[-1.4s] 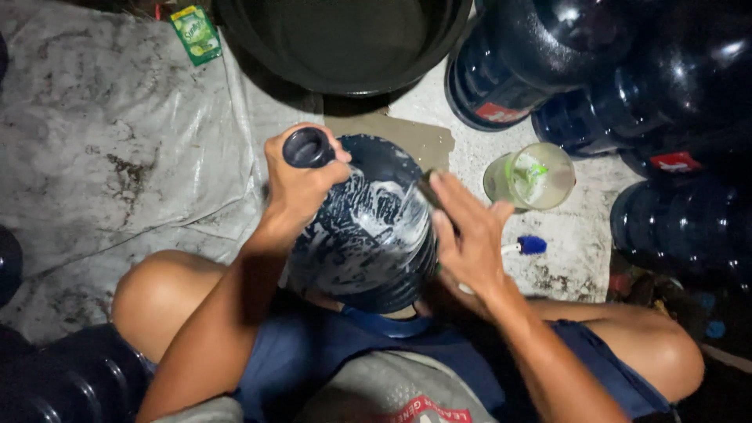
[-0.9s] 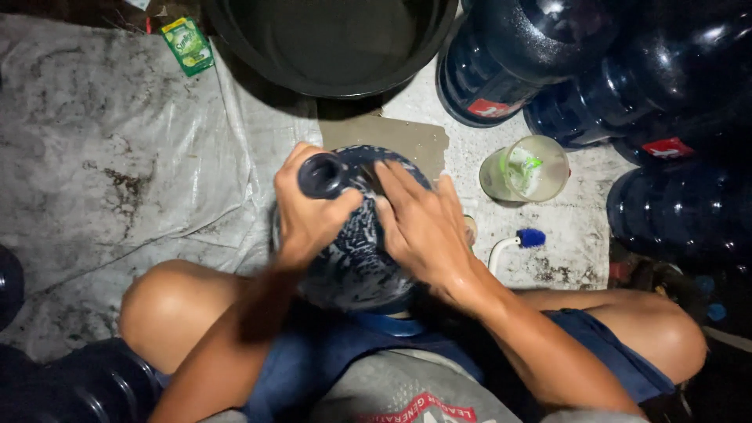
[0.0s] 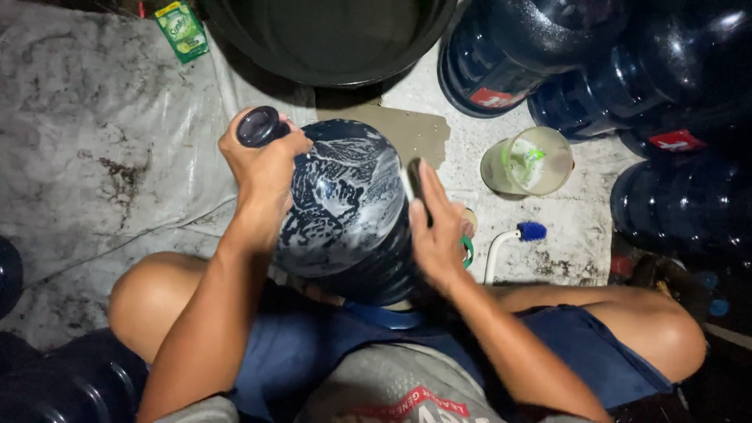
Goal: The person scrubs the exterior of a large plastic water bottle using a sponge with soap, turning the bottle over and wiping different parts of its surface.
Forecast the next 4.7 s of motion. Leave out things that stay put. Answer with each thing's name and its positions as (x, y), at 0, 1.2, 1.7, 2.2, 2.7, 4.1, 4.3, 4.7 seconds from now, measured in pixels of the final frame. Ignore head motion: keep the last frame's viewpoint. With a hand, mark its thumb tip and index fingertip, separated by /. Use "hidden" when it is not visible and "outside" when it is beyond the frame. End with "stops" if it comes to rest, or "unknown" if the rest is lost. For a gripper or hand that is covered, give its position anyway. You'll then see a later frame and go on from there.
large soapy blue water bottle: (344, 211) (345, 226) (340, 232) (342, 232) (341, 215) (352, 218) (351, 219) (360, 223)
dark scrubbing sponge: (415, 184) (390, 173) (363, 162) (337, 156) (362, 206) (418, 168) (401, 198) (406, 173)
left hand: (309, 141)/(288, 124) (346, 184)/(335, 157) (352, 190)/(343, 164) (344, 207)/(318, 162) (335, 161)/(312, 147) (363, 212)/(352, 186) (360, 206)/(346, 176) (368, 224)/(355, 188)
right hand: (413, 209)/(417, 173) (391, 200)/(382, 163) (364, 189)/(361, 150) (353, 176)/(342, 144) (382, 237)/(365, 198) (416, 203)/(410, 164) (403, 226)/(397, 185) (413, 195)/(407, 159)

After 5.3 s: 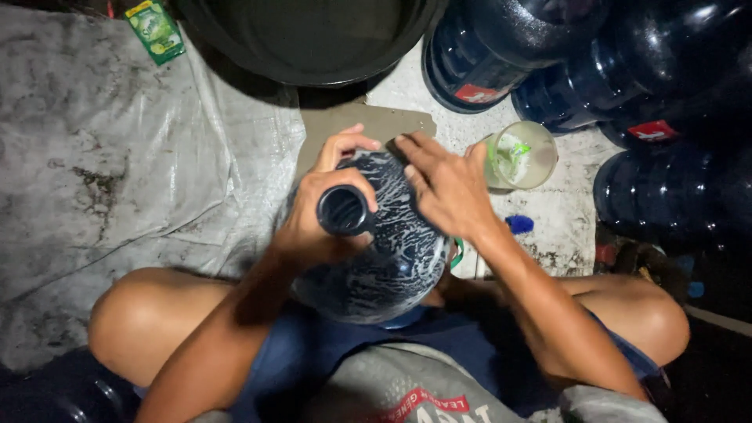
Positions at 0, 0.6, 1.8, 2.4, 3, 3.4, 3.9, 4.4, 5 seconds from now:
large soapy blue water bottle: (374, 241) (351, 207) (342, 219) (347, 204) (343, 169) (356, 173) (352, 156) (350, 187) (361, 185)
dark scrubbing sponge: (398, 153) (422, 196) (415, 174) (498, 176) (515, 141) (502, 157) (501, 113) (338, 179) (395, 174)
left hand: (385, 240)/(373, 206) (327, 180)/(305, 151) (320, 193)/(302, 166) (288, 142)/(263, 119) (198, 176)/(183, 160) (228, 186)/(210, 175) (257, 195)/(242, 177) (267, 271)/(270, 263) (277, 255)/(264, 217)
right hand: (408, 175)/(392, 143) (420, 229)/(423, 197) (417, 198)/(415, 163) (495, 188)/(492, 161) (535, 142)/(524, 137) (504, 172)/(505, 163) (496, 128)/(496, 98) (350, 202)/(341, 162) (393, 198)/(393, 160)

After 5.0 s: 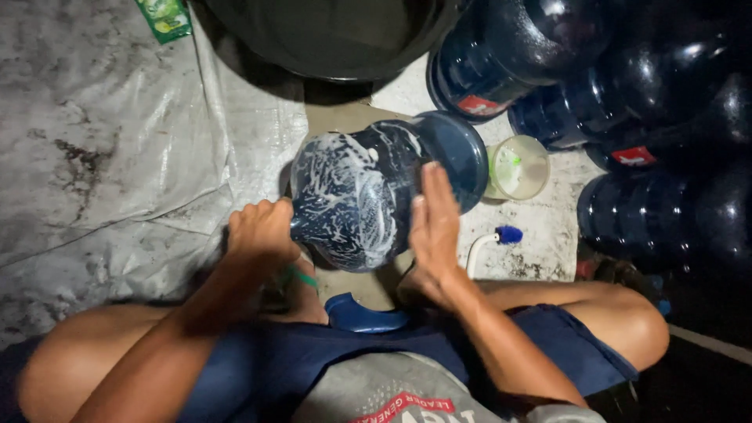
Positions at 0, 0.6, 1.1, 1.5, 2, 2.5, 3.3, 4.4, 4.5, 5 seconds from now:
large soapy blue water bottle: (382, 190) (385, 191) (388, 192) (386, 194) (389, 190) (395, 186) (379, 182) (396, 202) (393, 193) (370, 194)
dark scrubbing sponge: (423, 182) (438, 180) (415, 188) (418, 177) (411, 177) (442, 219) (415, 225) (436, 167) (409, 172) (414, 189)
left hand: (297, 253)/(285, 216) (279, 218)/(281, 211) (296, 211)/(293, 210) (301, 214)/(289, 215) (305, 213)/(293, 205) (297, 215)/(295, 202) (322, 248)/(279, 225) (293, 219)/(293, 220) (291, 210)/(291, 210) (287, 264)/(284, 254)
right hand: (418, 204)/(422, 169) (431, 206)/(437, 172) (420, 207)/(425, 171) (423, 199)/(423, 166) (419, 200)/(419, 166) (431, 240)/(450, 212) (408, 245)/(424, 215) (432, 187)/(432, 155) (417, 193)/(415, 157) (416, 209)/(417, 174)

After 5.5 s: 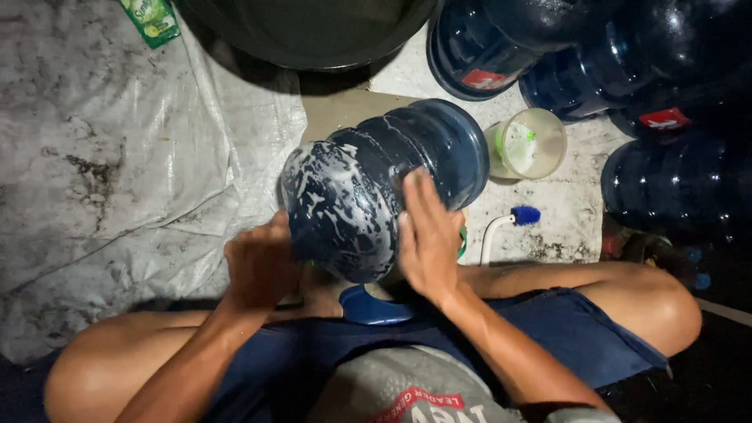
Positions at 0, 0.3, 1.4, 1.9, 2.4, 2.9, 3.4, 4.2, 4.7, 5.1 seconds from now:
large soapy blue water bottle: (378, 186) (374, 173) (368, 173) (371, 172) (375, 174) (378, 178) (373, 187) (334, 206) (344, 208) (342, 204)
dark scrubbing sponge: (407, 188) (406, 195) (386, 177) (376, 155) (416, 160) (407, 140) (401, 171) (358, 215) (395, 209) (385, 206)
left hand: (289, 235)/(282, 224) (298, 234)/(285, 228) (282, 217)/(269, 207) (266, 216)/(269, 212) (261, 203)/(267, 184) (258, 195)/(270, 180) (244, 195)/(259, 174) (271, 98)/(235, 75) (269, 97)/(236, 84) (268, 96)/(235, 86)
right hand: (409, 209)/(410, 171) (409, 224)/(414, 186) (385, 205)/(382, 165) (375, 182)/(371, 144) (413, 185)/(419, 149) (408, 163)/(408, 130) (403, 199)/(400, 161) (396, 231)/(367, 203) (401, 229)/(382, 207) (395, 236)/(373, 210)

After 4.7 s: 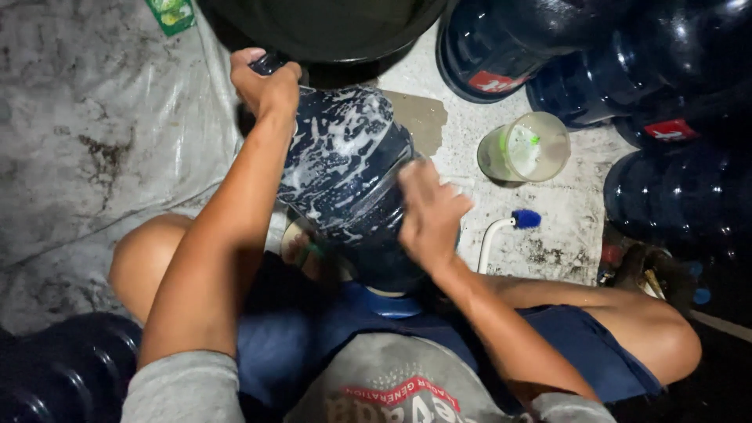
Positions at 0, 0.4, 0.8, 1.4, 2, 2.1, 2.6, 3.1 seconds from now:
dark scrubbing sponge: (408, 179) (398, 176) (398, 139) (378, 144) (372, 163) (402, 117) (404, 122) (394, 126)
right hand: (413, 200)/(396, 175) (405, 207)/(387, 179) (408, 179)/(392, 142) (384, 174)/(379, 152) (363, 186)/(367, 169) (387, 145)/(391, 129) (390, 137)/(397, 119) (386, 137)/(393, 118)

